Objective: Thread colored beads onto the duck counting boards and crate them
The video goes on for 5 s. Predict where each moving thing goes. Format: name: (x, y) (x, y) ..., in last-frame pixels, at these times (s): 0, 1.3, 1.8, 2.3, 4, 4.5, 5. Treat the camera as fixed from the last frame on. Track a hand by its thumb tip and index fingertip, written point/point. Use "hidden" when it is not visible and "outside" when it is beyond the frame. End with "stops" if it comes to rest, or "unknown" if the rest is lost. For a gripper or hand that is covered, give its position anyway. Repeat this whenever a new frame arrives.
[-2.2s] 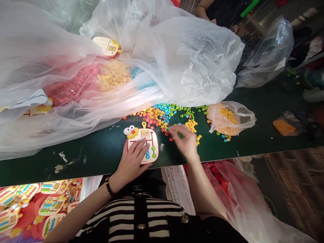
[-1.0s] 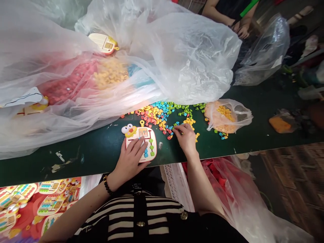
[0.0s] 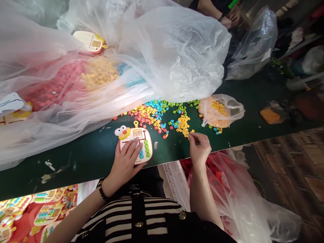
duck counting board: (136, 144) (136, 144) (136, 144) (136, 144) outside hidden hidden
yellow bead: (190, 135) (146, 131) (143, 129) hidden hidden hidden hidden
left hand: (143, 160)/(143, 144) (144, 160)/(142, 144) (144, 160)/(143, 144) (144, 160)/(143, 143) (99, 192)/(95, 176) unknown
right hand: (188, 135)/(185, 134) (145, 131)/(144, 129) (143, 130)/(141, 127) (144, 131)/(138, 127) (144, 150)/(136, 148) stops

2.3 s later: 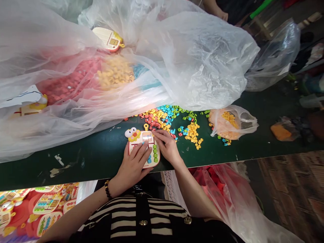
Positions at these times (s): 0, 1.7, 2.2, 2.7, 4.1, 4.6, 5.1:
duck counting board: (144, 148) outside hidden hidden hidden hidden hidden
duck counting board: hidden hidden hidden hidden hidden (165, 80) (133, 162)
left hand: (152, 165)/(152, 148) (105, 192)/(102, 176) unknown
right hand: (155, 136)/(149, 131) (153, 155)/(145, 153) stops

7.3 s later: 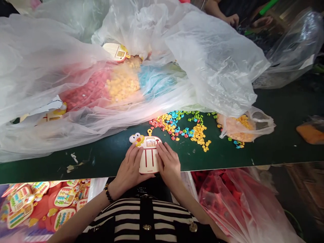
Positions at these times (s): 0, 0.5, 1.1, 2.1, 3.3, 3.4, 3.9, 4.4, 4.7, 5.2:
red bead: hidden hidden hidden hidden (161, 134) (157, 140) hidden hidden hidden hidden
left hand: (154, 173)/(144, 147) (152, 172)/(146, 151) (152, 172)/(149, 151) (151, 173)/(144, 153) (150, 176)/(146, 150) (149, 173)/(147, 152) (149, 173)/(142, 149) (150, 171)/(144, 149) (152, 167)/(150, 149) (153, 167)/(151, 148)
right hand: (158, 153)/(155, 143) (156, 160)/(151, 152) (174, 137)/(172, 134) (158, 141)/(153, 140) (162, 135)/(159, 133) (161, 140)/(157, 136) (152, 160)/(151, 147) (167, 139)/(163, 136) (170, 128)/(167, 128) (162, 130)/(159, 127)

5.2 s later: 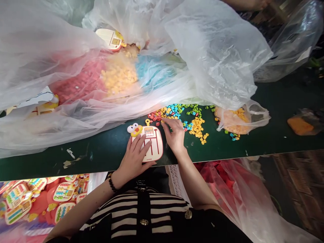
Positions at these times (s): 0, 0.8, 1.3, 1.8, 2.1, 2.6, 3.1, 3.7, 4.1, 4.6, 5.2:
left hand: (153, 160)/(151, 142) (153, 159)/(149, 138) (154, 159)/(151, 140) (152, 159)/(150, 142) (152, 159)/(146, 139) (151, 161)/(153, 148) (152, 161)/(151, 145) (150, 159)/(148, 139) (153, 160)/(151, 141) (152, 161)/(150, 140) (150, 158)/(147, 137)
right hand: (163, 123)/(159, 120) (159, 142)/(155, 133) (158, 131)/(155, 128) (151, 144)/(151, 131) (148, 146)/(144, 136) (158, 129)/(154, 126) (158, 135)/(153, 131) (151, 148)/(147, 139) (172, 127)/(164, 126) (165, 124)/(163, 121) (149, 149)/(143, 139)

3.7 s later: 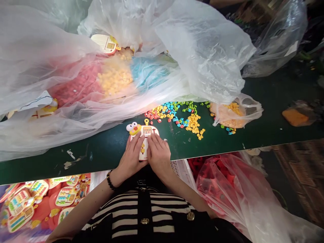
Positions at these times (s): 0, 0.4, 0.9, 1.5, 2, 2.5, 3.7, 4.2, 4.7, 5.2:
left hand: (148, 155)/(144, 136) (151, 157)/(148, 138) (150, 157)/(147, 137) (148, 154)/(144, 134) (150, 158)/(151, 141) (151, 157)/(150, 141) (156, 157)/(154, 139) (155, 156)/(154, 144) (155, 156)/(151, 139) (154, 156)/(150, 135)
right hand: (148, 144)/(144, 136) (167, 123)/(160, 122) (161, 121)/(158, 118) (147, 146)/(140, 137) (180, 125)/(176, 121) (155, 131)/(152, 128) (180, 119)/(177, 116) (175, 118)/(172, 115) (157, 133)/(151, 132) (152, 137)/(148, 138)

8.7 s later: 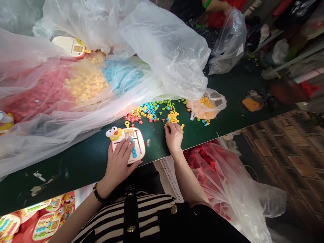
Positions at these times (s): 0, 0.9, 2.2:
right hand: (167, 126)/(166, 124) (154, 118)/(152, 117) (152, 125)/(148, 126)

